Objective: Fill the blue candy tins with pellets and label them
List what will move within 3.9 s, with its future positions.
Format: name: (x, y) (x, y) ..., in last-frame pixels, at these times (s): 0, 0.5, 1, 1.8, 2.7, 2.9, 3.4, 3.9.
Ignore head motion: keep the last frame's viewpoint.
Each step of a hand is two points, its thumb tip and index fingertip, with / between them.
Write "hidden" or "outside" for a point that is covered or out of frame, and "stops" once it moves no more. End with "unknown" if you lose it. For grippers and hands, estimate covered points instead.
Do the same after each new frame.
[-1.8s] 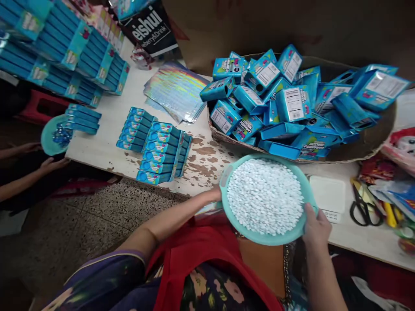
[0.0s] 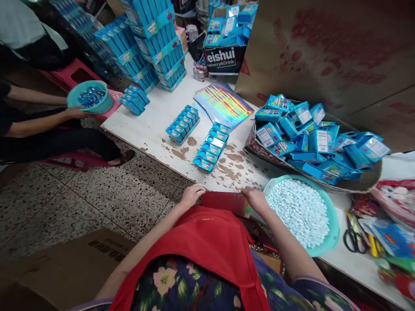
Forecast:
holographic sticker sheet: (224, 202) (218, 179) (218, 179) (230, 189) stops
tray of six blue candy tins: (211, 147) (210, 149) (212, 138) hidden (221, 134) stops
left hand: (204, 192)/(205, 194) (197, 149)/(207, 150) (201, 163)/(198, 158) unknown

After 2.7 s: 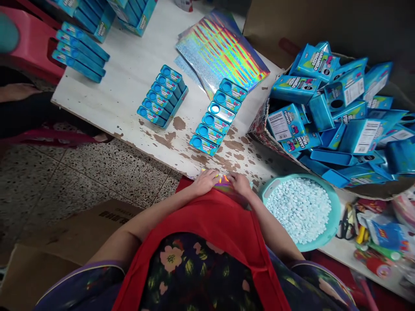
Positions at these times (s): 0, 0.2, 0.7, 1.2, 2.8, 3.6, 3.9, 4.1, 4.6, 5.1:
left hand: (216, 181)/(221, 178) (214, 184)/(214, 185) (218, 177)/(221, 176) (214, 178)/(214, 181) (175, 124)/(179, 125) (189, 150)/(193, 145) (195, 144)/(197, 143) (193, 148)/(193, 143) (200, 171)/(198, 159) (212, 173)/(212, 175)
right hand: (228, 177)/(227, 180) (228, 176)/(227, 180) (228, 175)/(227, 180) (228, 175)/(227, 177) (238, 115)/(236, 113) (203, 151)/(208, 157) (210, 148)/(215, 155) (216, 146)/(222, 149) (230, 157)/(233, 152) (217, 180)/(216, 171)

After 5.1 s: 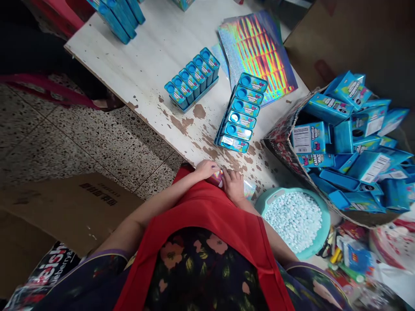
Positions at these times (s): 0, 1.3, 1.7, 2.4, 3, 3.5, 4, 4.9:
left hand: (219, 168)/(218, 171) (220, 160)/(218, 163) (226, 169)/(225, 168) (223, 123)/(226, 120) (206, 144)/(209, 139) (225, 164)/(222, 169) (225, 163)/(224, 165) (243, 145)/(240, 130)
right hand: (223, 176)/(223, 168) (218, 182)/(215, 182) (238, 169)/(237, 167) (242, 129)/(243, 131) (260, 141)/(260, 135) (227, 179)/(228, 170) (240, 180)/(238, 181) (261, 152)/(265, 153)

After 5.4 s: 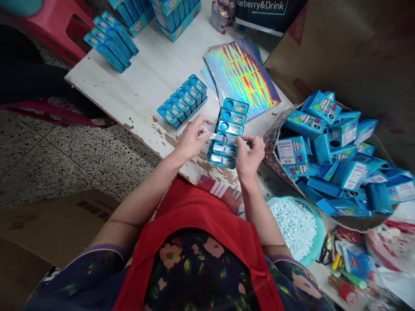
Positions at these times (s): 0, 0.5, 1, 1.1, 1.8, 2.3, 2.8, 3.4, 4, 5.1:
holographic sticker sheet: (222, 192) (222, 192) (222, 192) (222, 192) (225, 190) (226, 191) (226, 190) (228, 189) (236, 196) (236, 196)
left hand: (210, 134)/(213, 126) (218, 134)/(218, 127) (215, 132)/(215, 128) (214, 133)/(213, 131) (217, 180)/(217, 176) (227, 182)/(222, 183) (226, 179)/(221, 182) (225, 178)/(220, 181) (238, 186)/(239, 190) (214, 137)/(219, 126)
right hand: (240, 136)/(240, 140) (241, 138)/(233, 139) (232, 137)/(233, 142) (234, 136)/(242, 136) (235, 184)/(237, 177) (227, 195)/(228, 183) (226, 193)/(230, 182) (228, 193)/(227, 190) (250, 187)/(250, 188) (235, 120)/(243, 120)

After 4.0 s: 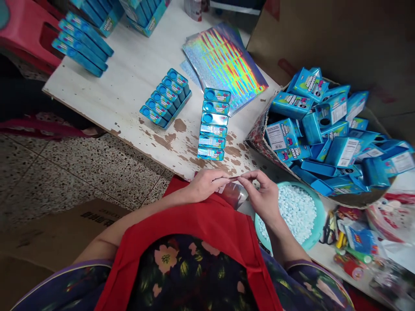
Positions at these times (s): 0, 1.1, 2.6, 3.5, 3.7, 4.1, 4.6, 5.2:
holographic sticker sheet: (227, 191) (227, 191) (227, 191) (227, 191) (227, 191) (223, 186) stops
left hand: (229, 178)/(231, 182) (198, 131)/(205, 119) (233, 185)/(232, 188) (201, 109)/(200, 105) (194, 115)/(201, 113) (226, 183)/(224, 181) (227, 176)/(223, 179) (226, 176)/(223, 179)
right hand: (239, 177)/(240, 178) (218, 111)/(228, 110) (243, 185)/(246, 187) (220, 104)/(233, 102) (223, 102)/(233, 100) (232, 186)/(237, 176) (230, 192)/(230, 183) (229, 189)/(231, 179)

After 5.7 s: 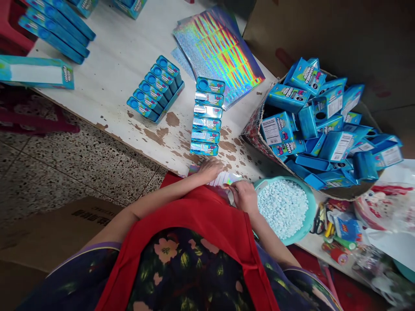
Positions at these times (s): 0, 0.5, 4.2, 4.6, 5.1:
left hand: (223, 170)/(222, 173) (212, 143)/(211, 149) unknown
right hand: (231, 186)/(231, 187) (237, 145)/(240, 148) (230, 184)/(236, 175) (229, 184)/(231, 174) (227, 185)/(230, 174)

